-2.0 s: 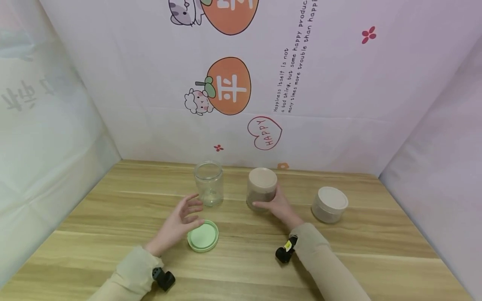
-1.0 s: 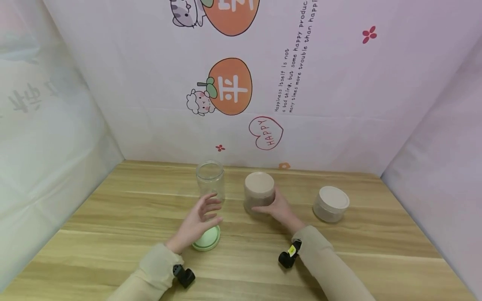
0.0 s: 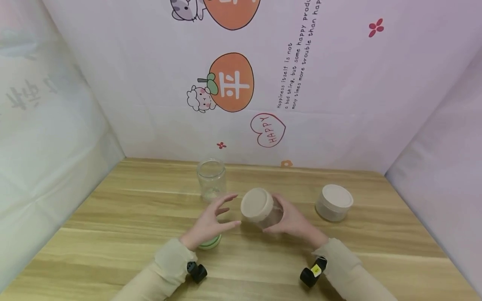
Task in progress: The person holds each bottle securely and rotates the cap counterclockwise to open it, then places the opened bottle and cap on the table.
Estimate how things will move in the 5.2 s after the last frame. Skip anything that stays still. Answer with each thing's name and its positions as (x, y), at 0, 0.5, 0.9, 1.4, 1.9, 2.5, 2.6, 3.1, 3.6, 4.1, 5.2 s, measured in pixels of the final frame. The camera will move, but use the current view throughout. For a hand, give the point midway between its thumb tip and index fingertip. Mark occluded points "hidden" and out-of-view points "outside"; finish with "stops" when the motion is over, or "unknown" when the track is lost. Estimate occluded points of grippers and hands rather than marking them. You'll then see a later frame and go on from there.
tan screw lid: (256, 205) (248, 216) (249, 218) (248, 217) (248, 214) (245, 215) (247, 215) (249, 215) stops
left hand: (244, 208) (259, 216) (261, 221) (261, 220) (261, 214) (257, 214) (257, 219) (253, 222) (255, 221) (258, 220) (259, 216)
right hand: (268, 213) (262, 219) stops

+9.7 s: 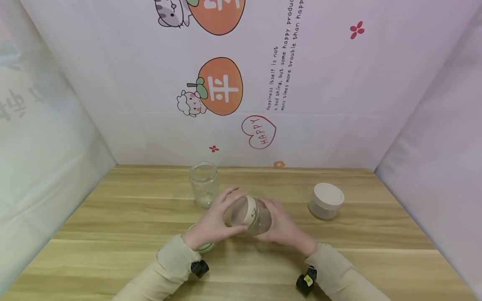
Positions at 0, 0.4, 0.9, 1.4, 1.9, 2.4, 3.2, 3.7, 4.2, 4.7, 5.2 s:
medium clear plastic jar: (261, 218) (261, 219) (259, 220) (260, 220) (260, 217) (258, 214) (304, 210) (314, 216) (317, 218) (315, 221) (306, 213)
tan screw lid: (242, 212) (243, 214) (240, 216) (241, 215) (241, 212) (236, 215) (253, 227) (274, 236) (272, 233) (266, 237) (263, 237)
left hand: (253, 212) (252, 220) (251, 220) (252, 217) (252, 211) (245, 214) (262, 223) (283, 233) (279, 232) (270, 237) (268, 228)
right hand: (259, 219) (259, 218) (258, 219) (259, 219) (260, 218) (260, 217) (306, 214) (316, 220) (320, 222) (318, 225) (310, 211)

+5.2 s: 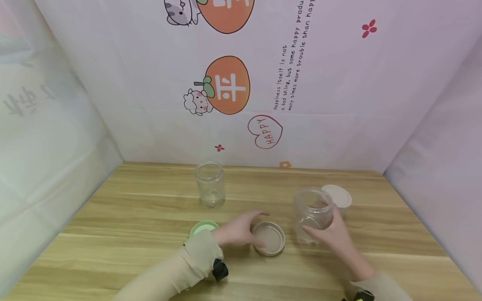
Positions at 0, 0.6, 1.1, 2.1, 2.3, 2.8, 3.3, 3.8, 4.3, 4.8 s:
medium clear plastic jar: (313, 216) (287, 196) (273, 191) (264, 188) stops
left hand: (273, 229) (249, 221) (244, 224) (247, 223) (250, 222) (256, 224) (263, 226) (269, 224) (278, 225) (286, 225)
right hand: (317, 213) (291, 191) (277, 190) (268, 186) (272, 185) (288, 189) (305, 202) (325, 220) (352, 218) (347, 208)

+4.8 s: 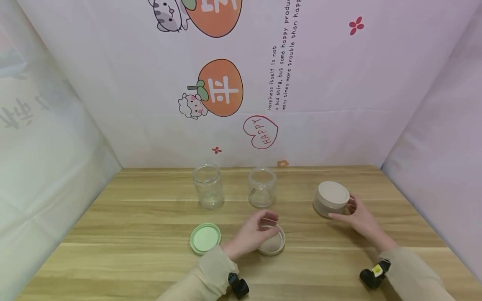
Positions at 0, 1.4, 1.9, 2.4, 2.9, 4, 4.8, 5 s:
short wide clear plastic jar: (329, 207) (315, 223) (312, 228) (309, 232) (306, 237) (290, 225) (291, 233) (290, 234)
off-white screw lid: (333, 194) (319, 209) (302, 217) (293, 225) (288, 233) (273, 221) (274, 231) (274, 233)
left hand: (284, 223) (286, 222) (290, 219) (300, 224) (298, 235) (283, 216) (278, 241) (277, 237)
right hand: (344, 203) (321, 215) (311, 220) (303, 229) (298, 236) (283, 223) (281, 231) (281, 233)

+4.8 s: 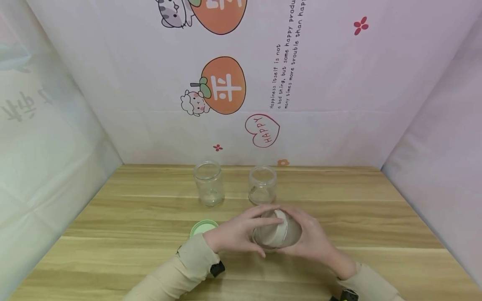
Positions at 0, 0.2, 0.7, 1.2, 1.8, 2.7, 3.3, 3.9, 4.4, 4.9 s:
short wide clear plastic jar: (291, 231) (291, 232) (293, 232) (294, 231) (293, 231) (291, 234) (290, 230) (327, 220) (372, 219) (385, 218)
off-white screw lid: (275, 229) (274, 231) (275, 230) (274, 228) (274, 228) (270, 233) (266, 228) (274, 230) (308, 233) (330, 234)
left hand: (279, 239) (277, 236) (281, 233) (282, 225) (283, 228) (278, 240) (275, 232) (284, 230) (314, 231) (337, 231)
right hand: (281, 230) (281, 232) (284, 232) (285, 231) (285, 230) (281, 235) (287, 231) (330, 221) (376, 214) (386, 215)

